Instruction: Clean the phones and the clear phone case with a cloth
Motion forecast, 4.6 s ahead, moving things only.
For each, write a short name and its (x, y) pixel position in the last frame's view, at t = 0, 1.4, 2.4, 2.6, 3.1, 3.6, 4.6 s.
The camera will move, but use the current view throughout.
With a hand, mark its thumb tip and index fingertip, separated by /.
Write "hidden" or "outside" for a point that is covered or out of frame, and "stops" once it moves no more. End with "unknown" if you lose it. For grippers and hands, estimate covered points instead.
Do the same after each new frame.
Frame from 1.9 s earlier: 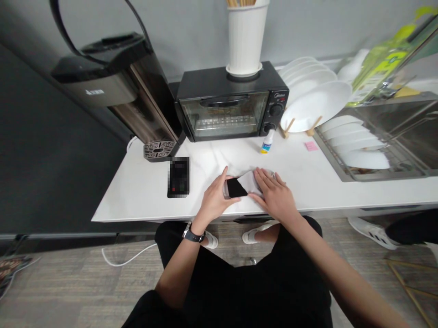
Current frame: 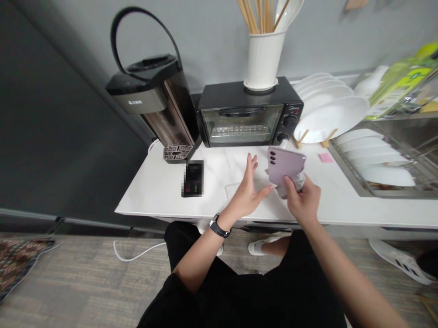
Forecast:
lilac smartphone: (285, 169) (269, 200) (296, 188) (291, 176) (277, 177) (279, 170) (282, 171)
light grey cleaning cloth: (289, 184) (272, 204) (297, 196) (291, 186) (279, 194) (284, 173) (284, 181)
left hand: (274, 187)/(259, 157) (260, 215)/(252, 191) (260, 186)/(260, 172) (267, 188)/(272, 174) (277, 188)/(275, 171) (275, 187)/(274, 179) (278, 190)/(274, 171)
right hand: (287, 184)/(285, 185) (279, 199)/(276, 195) (302, 190)/(296, 188) (297, 185)/(294, 182) (281, 185)/(278, 182) (241, 236)/(234, 224) (288, 184)/(284, 179)

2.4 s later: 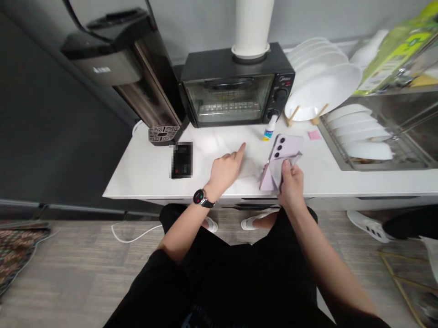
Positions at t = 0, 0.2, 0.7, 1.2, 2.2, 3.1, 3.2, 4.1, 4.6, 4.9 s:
lilac smartphone: (281, 161) (276, 149) (262, 150) (265, 144) (266, 143) (247, 172) (243, 170) (238, 166) (239, 177) (237, 177)
light grey cleaning cloth: (281, 169) (276, 160) (263, 168) (269, 147) (269, 155) (263, 167) (263, 168) (262, 176) (261, 187) (258, 190)
left hand: (245, 161)/(246, 147) (252, 162)/(257, 149) (261, 161)/(260, 144) (259, 161)/(259, 153) (262, 163)/(259, 144) (247, 174)/(245, 154) (244, 174)/(243, 155) (227, 167)/(229, 170) (229, 175)/(233, 181) (228, 179)/(232, 185)
right hand: (285, 163)/(280, 162) (281, 158)/(279, 155) (266, 159)/(263, 156) (225, 208)/(217, 197) (272, 158)/(270, 153) (263, 164)/(262, 162) unknown

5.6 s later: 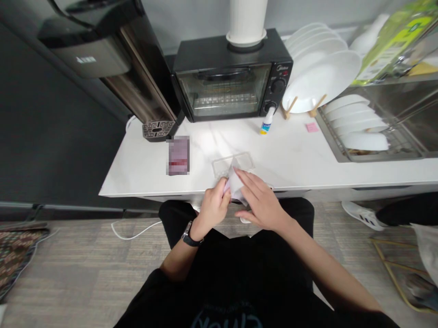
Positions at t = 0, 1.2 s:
light grey cleaning cloth: (236, 182) (261, 186)
left hand: (231, 192)/(234, 192) (229, 182)/(232, 181)
right hand: (242, 213)/(239, 181) (261, 183)/(253, 181)

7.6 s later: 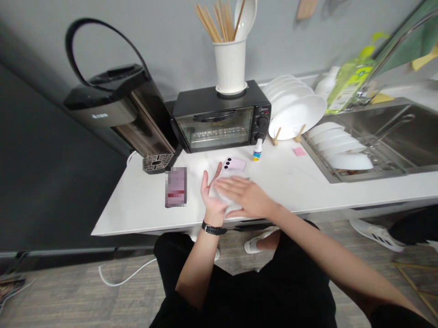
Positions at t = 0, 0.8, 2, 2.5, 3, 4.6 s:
lilac smartphone: (235, 165) (245, 169) (238, 176) (240, 178) (250, 176) (243, 183)
light grey cleaning cloth: (224, 191) (261, 170) (246, 208) (251, 202) (255, 198) (256, 198)
right hand: (231, 216)/(221, 186) (264, 163)/(262, 157) (254, 192)/(250, 185) (254, 195)/(251, 186) (259, 188)/(258, 182) (256, 191)/(255, 187)

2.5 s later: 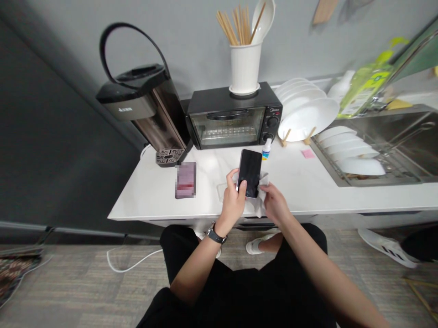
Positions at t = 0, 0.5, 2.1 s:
lilac smartphone: (249, 173) (259, 172) (251, 178)
left hand: (245, 185)/(239, 171) (257, 186)/(247, 170) (231, 161)/(241, 161)

